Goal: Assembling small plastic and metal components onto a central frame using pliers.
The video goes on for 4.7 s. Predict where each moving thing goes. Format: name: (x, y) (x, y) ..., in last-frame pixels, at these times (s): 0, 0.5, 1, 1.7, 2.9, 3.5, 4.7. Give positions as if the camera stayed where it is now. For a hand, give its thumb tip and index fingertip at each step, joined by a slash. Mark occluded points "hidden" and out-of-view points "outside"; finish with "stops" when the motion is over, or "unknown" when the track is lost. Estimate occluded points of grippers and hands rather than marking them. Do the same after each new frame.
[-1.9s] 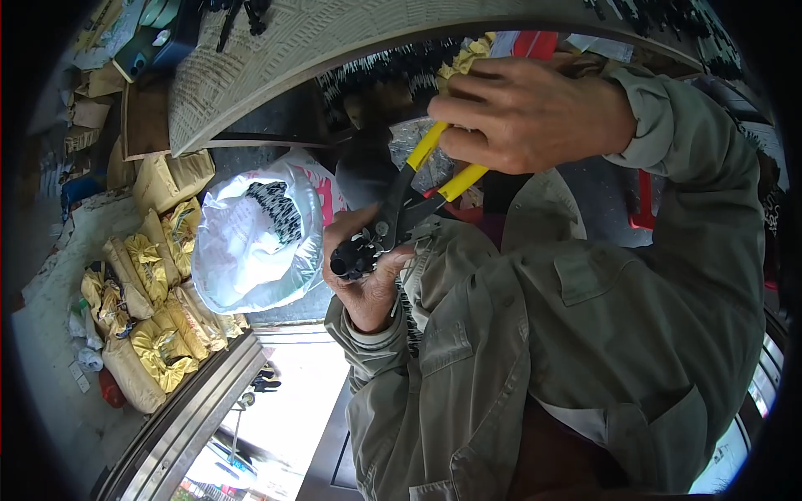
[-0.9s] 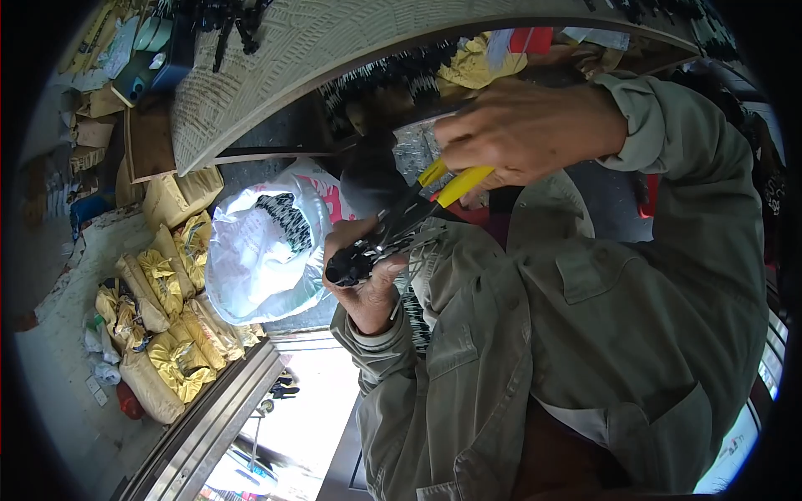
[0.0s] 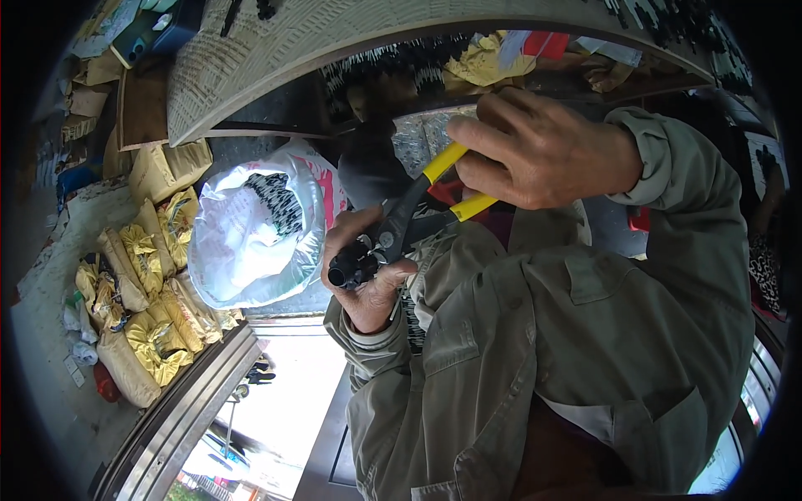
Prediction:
yellow-handled pliers: (441, 194) (455, 206) (443, 221) (463, 189) outside stops
umbrella rib frame assembly: (372, 257) (385, 257) (381, 262) (394, 268) (349, 247) (409, 258) (425, 279)
left hand: (429, 272)/(368, 208) (422, 286)/(374, 225) (411, 290)/(370, 235) (398, 312)/(369, 231) (271, 300)/(271, 268) (356, 252)/(359, 237) (409, 275)/(414, 269)
right hand: (485, 169)/(492, 154) (508, 232)/(485, 193) (483, 234)/(466, 210) (524, 213)/(497, 180) (468, 257)/(366, 169) (426, 310)/(412, 272) (440, 284)/(430, 267)

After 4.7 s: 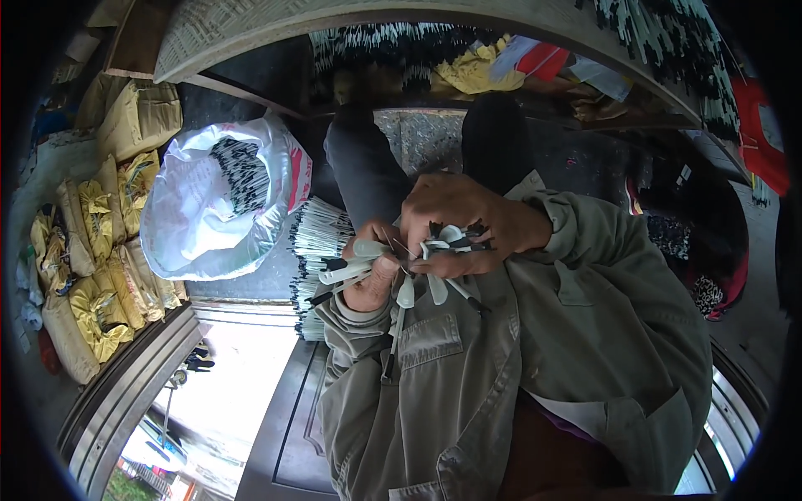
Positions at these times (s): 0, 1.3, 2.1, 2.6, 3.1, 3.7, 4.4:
umbrella rib frame assembly: (407, 261) (391, 216) (390, 237) (401, 244) (408, 232) (410, 236) (431, 227)
left hand: (391, 254)/(392, 251) (373, 245)/(363, 227) (392, 248)/(388, 231) (365, 249)/(362, 239) (403, 242)/(405, 235) (407, 238)/(401, 225) (426, 235)/(418, 222)
right hand: (426, 266)/(417, 246) (404, 183)/(360, 153) outside outside outside (424, 216)/(400, 189) (457, 228)/(435, 174)

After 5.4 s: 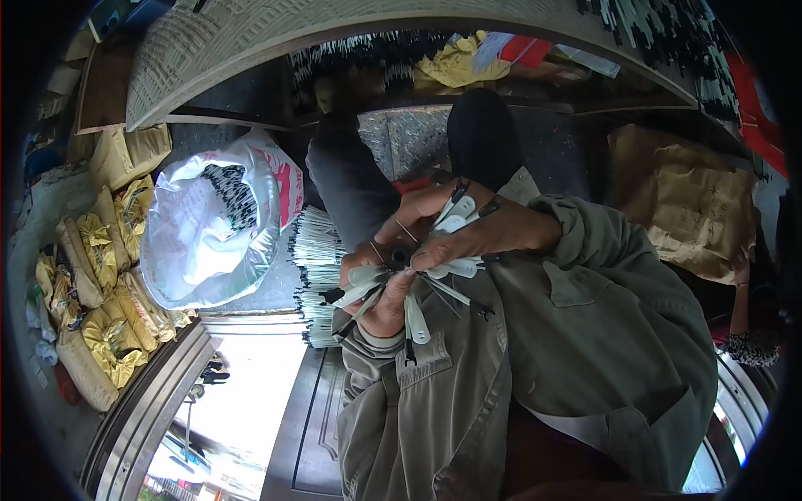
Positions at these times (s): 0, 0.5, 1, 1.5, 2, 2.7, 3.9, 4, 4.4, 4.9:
umbrella rib frame assembly: (407, 266) (406, 271) (404, 280) (403, 283) (400, 281) (416, 310) (408, 275) (406, 276) (351, 228) (369, 249)
black plastic hub cap: (400, 257) (399, 263) (399, 272) (396, 273) (396, 275) (418, 303) (404, 273) (403, 275) (362, 233) (373, 245)
left hand: (412, 265)/(378, 262) (409, 281)/(389, 262) (405, 290)/(387, 274) (394, 286)/(383, 271) (394, 291)/(366, 257) (396, 322)/(394, 301) (390, 266)/(419, 233) (395, 267)/(418, 227) (227, 273)/(238, 263) (375, 265)/(336, 255)
right hand: (424, 277)/(395, 250) (416, 268)/(404, 247) (416, 272)/(405, 261) (423, 294)/(399, 263) (415, 291)/(396, 258) (433, 319)/(417, 289) (423, 289)/(380, 247) (427, 296)/(391, 265) (377, 259)/(370, 219) (389, 263)/(389, 222)

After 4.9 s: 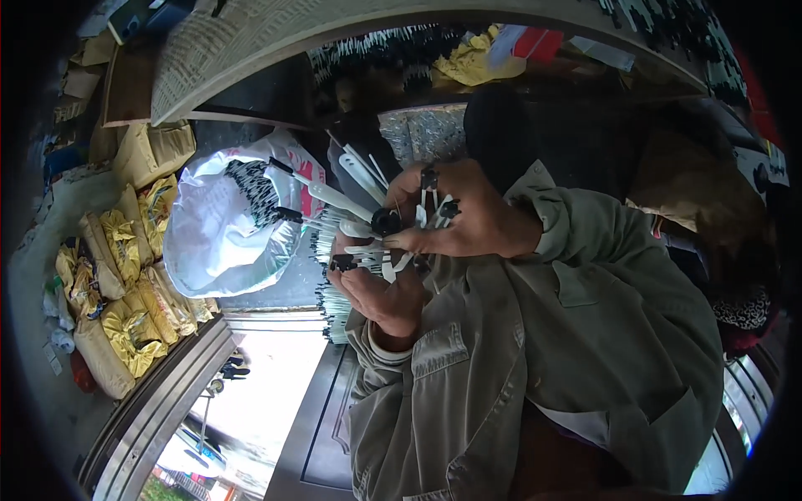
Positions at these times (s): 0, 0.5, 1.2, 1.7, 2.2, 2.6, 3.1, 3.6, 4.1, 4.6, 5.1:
yellow-handled pliers: hidden hidden hidden hidden outside outside (485, 144) (467, 169) (453, 199) (480, 215) (474, 205)
umbrella rib frame assembly: (382, 225) (410, 216) (402, 273) (404, 268) (381, 209) (401, 226) (399, 249) (401, 247) (402, 249) (415, 248) (410, 246)
black plastic hub cap: (386, 222) (415, 217) (397, 272) (400, 267) (380, 218) (402, 235) (393, 253) (398, 249) (396, 250) (408, 252) (408, 249)
left hand: (388, 243)/(350, 231) (410, 235)/(401, 211) (427, 289)/(403, 246) (429, 263)/(407, 240) (399, 216)/(386, 206) (438, 234)/(418, 211) (437, 253)/(413, 226) (444, 255)/(414, 214) (441, 256)/(411, 215) (452, 267)/(425, 223) (458, 256)/(423, 206)
right hand: (401, 239)/(401, 199) (423, 242)/(427, 195) (434, 275)/(424, 262) (421, 254)/(430, 243) (409, 28)/(414, 16) outside (491, 130)/(483, 129) (455, 174)/(428, 169) (474, 198)/(475, 175) (524, 245)/(499, 222) (501, 188)/(492, 173)

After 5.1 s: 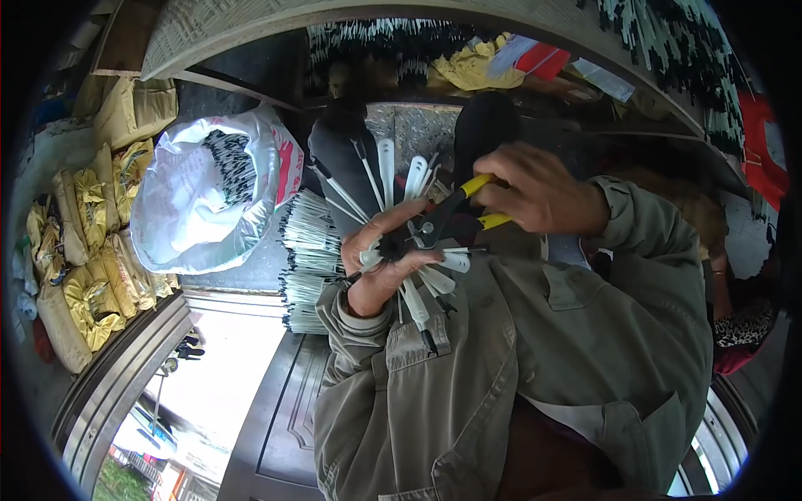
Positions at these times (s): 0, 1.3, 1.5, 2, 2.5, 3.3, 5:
yellow-handled pliers: (466, 210) (452, 206) (462, 200) (457, 208) outside stops
umbrella rib frame assembly: (395, 244) (385, 243) (391, 236) (387, 238) (177, 122) outside outside
left hand: (443, 259)/(413, 205) (436, 252)/(403, 219) (438, 246)/(408, 216) (423, 259)/(407, 230) (125, 119)/(115, 99) unknown
right hand: (492, 196)/(488, 180) (487, 209)/(479, 189) (497, 194)/(493, 173) (490, 240)/(484, 203) outside unknown

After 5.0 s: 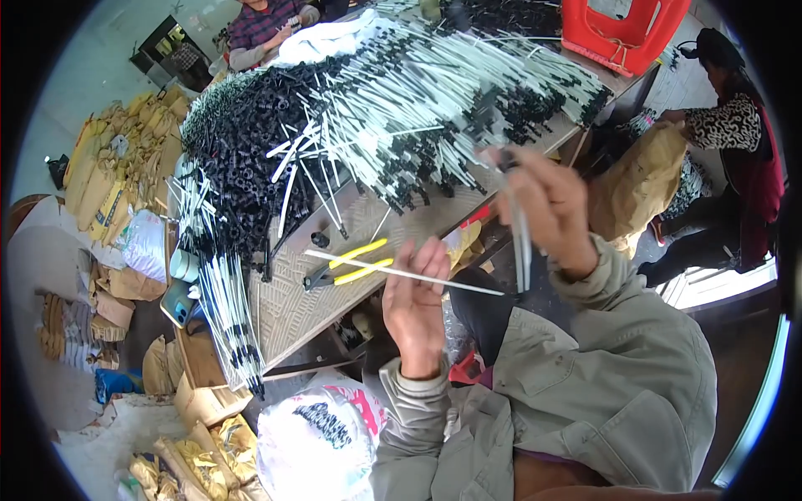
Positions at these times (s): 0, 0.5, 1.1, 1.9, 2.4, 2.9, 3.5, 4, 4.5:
bunch of white black-tipped ribs: (514, 219) (358, 357) (305, 372) (294, 390) (325, 424) (336, 402) (293, 378) (303, 377) (355, 430)
white black-tipped rib: (326, 200) (319, 207) (267, 233) (318, 373) hidden hidden hidden hidden hidden
few white black-tipped ribs: hidden (300, 183) (300, 183) (300, 183) (318, 160) (322, 165) (271, 336) (329, 376) hidden
left hand: (401, 258)/(408, 233) (317, 339)/(317, 334) (269, 365)/(272, 347) (247, 382)/(240, 369) (264, 468)/(278, 458) (301, 400)/(311, 387) (247, 370)/(243, 342) (263, 357)/(262, 354) (271, 481)/(264, 461)
right hand: (516, 175)/(488, 146) (336, 228)/(343, 200) (317, 256)/(307, 243) (390, 363)/(366, 358) (310, 191)/(312, 189) (330, 170)/(316, 174) (370, 293)/(339, 284) (406, 338)/(370, 343) (347, 115)/(354, 116)

